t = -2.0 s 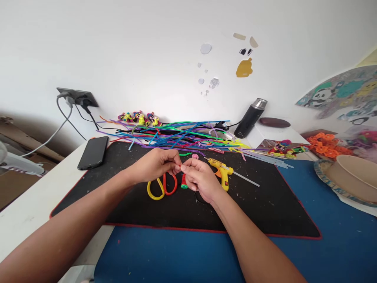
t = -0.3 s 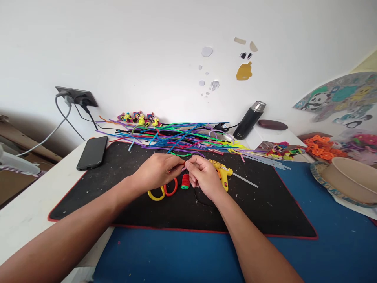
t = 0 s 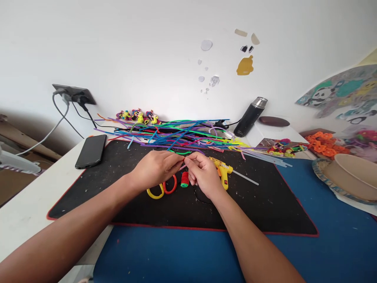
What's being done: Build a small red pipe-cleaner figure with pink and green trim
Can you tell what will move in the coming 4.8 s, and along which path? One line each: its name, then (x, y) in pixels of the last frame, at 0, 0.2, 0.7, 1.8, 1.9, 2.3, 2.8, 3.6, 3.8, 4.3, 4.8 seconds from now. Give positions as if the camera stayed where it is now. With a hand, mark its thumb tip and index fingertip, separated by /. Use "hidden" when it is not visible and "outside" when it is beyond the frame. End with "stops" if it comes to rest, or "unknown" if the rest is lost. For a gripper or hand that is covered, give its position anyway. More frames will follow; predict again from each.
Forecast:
small red pipe-cleaner piece: (184, 160) (185, 159) (186, 157) (187, 158) (187, 158) (186, 159) (186, 160) (189, 157) stops
left hand: (182, 162)/(180, 165) (183, 161)/(184, 162) (183, 159)/(186, 158) (182, 158)/(185, 158) (182, 158)/(185, 159) (182, 159)/(184, 161) (183, 159)/(185, 162) (185, 156)/(189, 159) (187, 156)/(189, 158) (187, 159)/(189, 163) (190, 154)/(192, 153)
right hand: (185, 158)/(187, 165) (185, 157)/(188, 164) (188, 155)/(188, 162) (189, 156)/(189, 162) (188, 157)/(189, 162) (188, 158)/(190, 163) (188, 158)/(191, 164) (192, 155)/(194, 162) (195, 153)/(195, 160) (191, 155)/(193, 161) (195, 153)/(195, 160)

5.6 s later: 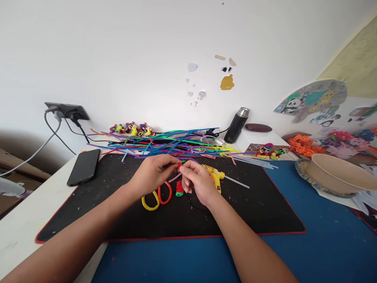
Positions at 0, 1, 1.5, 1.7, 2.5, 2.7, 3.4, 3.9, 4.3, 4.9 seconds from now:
left hand: (177, 165)/(181, 166) (172, 166)/(175, 167) (173, 169)/(174, 171) (177, 168)/(176, 168) (175, 169)/(178, 168) (175, 169)/(177, 168) (175, 171)/(177, 172) (175, 170)/(177, 171) (175, 171)/(177, 172) (183, 167)/(183, 170)

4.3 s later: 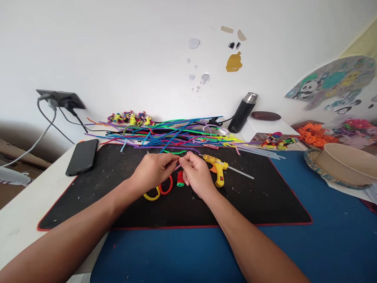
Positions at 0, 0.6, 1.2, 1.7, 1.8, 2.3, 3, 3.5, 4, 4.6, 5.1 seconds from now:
left hand: (176, 160)/(178, 162) (184, 156)/(184, 160) (184, 155)/(186, 153) (185, 160)/(186, 155) (185, 160)/(186, 155) (184, 161)/(184, 156) (183, 162)/(183, 156) (183, 156)/(185, 153) (181, 156)/(185, 154) (181, 157)/(182, 158) (180, 156)/(181, 155)
right hand: (179, 157)/(182, 166) (183, 152)/(186, 161) (186, 151)/(187, 161) (186, 151)/(187, 161) (186, 150)/(187, 162) (186, 151)/(187, 162) (187, 150)/(185, 157) stops

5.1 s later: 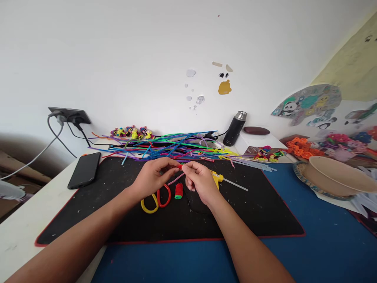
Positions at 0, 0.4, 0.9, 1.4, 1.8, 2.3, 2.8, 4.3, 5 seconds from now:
small red pipe-cleaner piece: (180, 167) (179, 169) (180, 168) (180, 169) (180, 168) (180, 169) (180, 169) (176, 169) (173, 173)
right hand: (183, 165)/(183, 171) (180, 166)/(182, 174) (183, 165)/(184, 172) (182, 165)/(183, 173) (182, 166)/(184, 173) (182, 165)/(184, 173) (182, 165)/(184, 173) (178, 168)/(182, 173) (177, 190)/(180, 190)

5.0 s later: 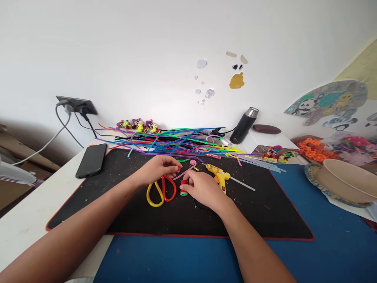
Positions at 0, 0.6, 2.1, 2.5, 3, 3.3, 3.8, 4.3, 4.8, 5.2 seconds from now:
small red pipe-cleaner piece: (179, 168) (178, 167) (185, 168) (184, 166) (183, 160) stops
red pipe-cleaner coil with green end: (184, 188) (182, 189) (186, 171) (186, 170) (188, 166) (190, 164) (193, 164) stops
left hand: (183, 170)/(182, 168) (182, 166)/(181, 164) (188, 168)/(186, 168) (189, 165)/(184, 165) (185, 158)/(182, 159) stops
right hand: (183, 186)/(185, 185) (179, 195)/(181, 189) (183, 177)/(184, 154) (183, 175)/(185, 154) (186, 165)/(189, 163) (191, 160)/(186, 159) (195, 157)/(188, 163) (197, 156)/(188, 164) (198, 154)/(189, 163) (199, 155)/(191, 162)

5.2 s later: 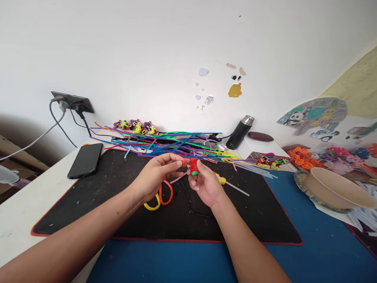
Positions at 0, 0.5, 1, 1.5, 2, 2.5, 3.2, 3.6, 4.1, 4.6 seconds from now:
small red pipe-cleaner piece: (184, 163) (186, 165) (185, 163) (182, 160) (177, 159) (177, 171) (178, 186) stops
red pipe-cleaner coil with green end: (194, 167) (189, 169) (187, 167) (185, 167) (188, 165) (190, 166) (183, 171) (178, 171) (180, 172) (183, 168)
left hand: (186, 161)/(183, 163) (187, 163)/(185, 164) (186, 163)/(184, 163) (182, 159)/(180, 159) (179, 157)/(178, 155) (180, 180)/(183, 183) (183, 171)/(185, 168) (177, 171)/(180, 172) (177, 172)/(182, 172) (183, 164)/(184, 161)
right hand: (198, 159)/(189, 165) (189, 164)/(188, 166) (186, 170)/(184, 163) (183, 172)/(180, 160) (192, 164)/(184, 163) (194, 161)/(186, 164) (189, 163)/(180, 173) (179, 174)/(175, 179) (180, 175)/(179, 184) (180, 170)/(181, 185)

